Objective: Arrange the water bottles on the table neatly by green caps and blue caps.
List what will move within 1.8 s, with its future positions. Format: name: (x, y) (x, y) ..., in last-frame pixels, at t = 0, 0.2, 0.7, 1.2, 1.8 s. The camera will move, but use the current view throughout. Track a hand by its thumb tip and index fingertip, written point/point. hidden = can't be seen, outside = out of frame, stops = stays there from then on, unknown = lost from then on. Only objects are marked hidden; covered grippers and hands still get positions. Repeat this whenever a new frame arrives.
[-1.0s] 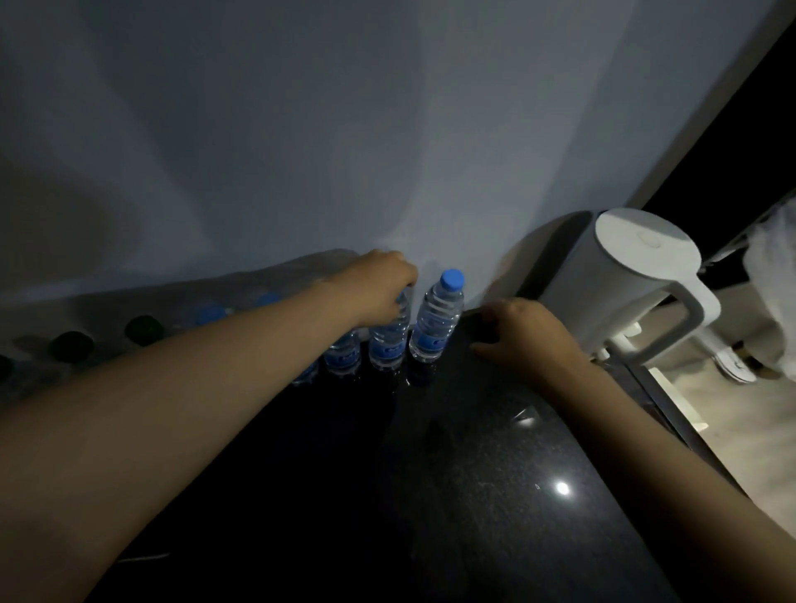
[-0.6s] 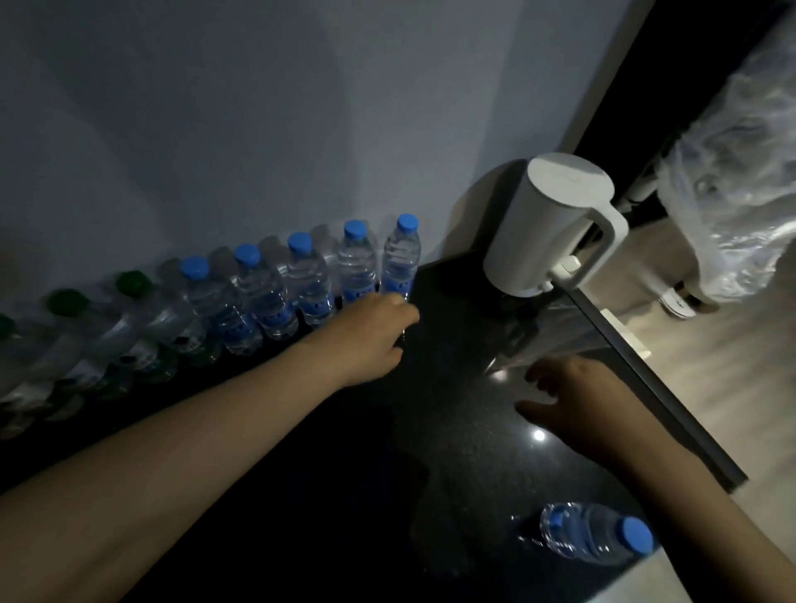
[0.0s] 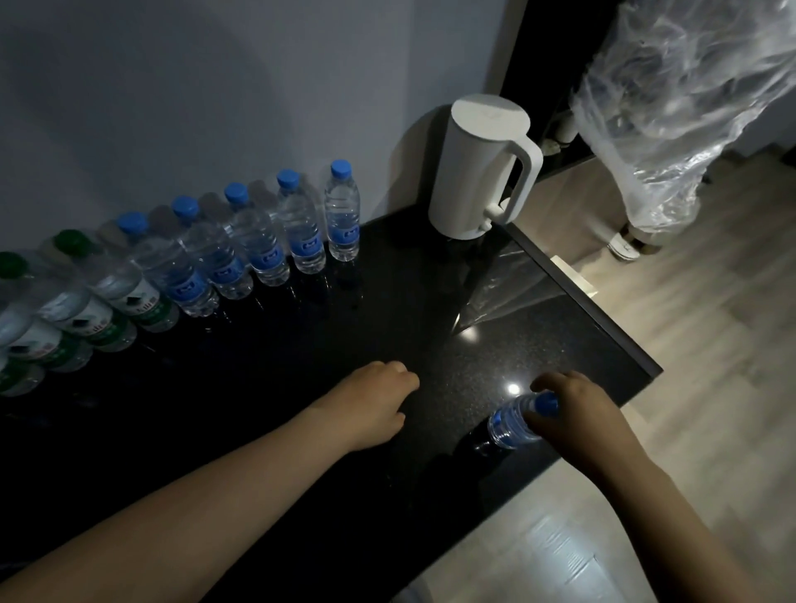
water bottle with blue cap and blue label: (519, 420) (522, 421) (492, 350) (409, 235) (368, 205)
left hand: (409, 411)/(422, 385) (415, 423)/(431, 393) (391, 393)/(401, 361) (341, 324)/(348, 297) (318, 294)/(320, 274)
right hand: (525, 412)/(526, 382) (538, 412)/(533, 384) (490, 324)/(496, 312) (412, 210)/(418, 196) (370, 190)/(371, 178)

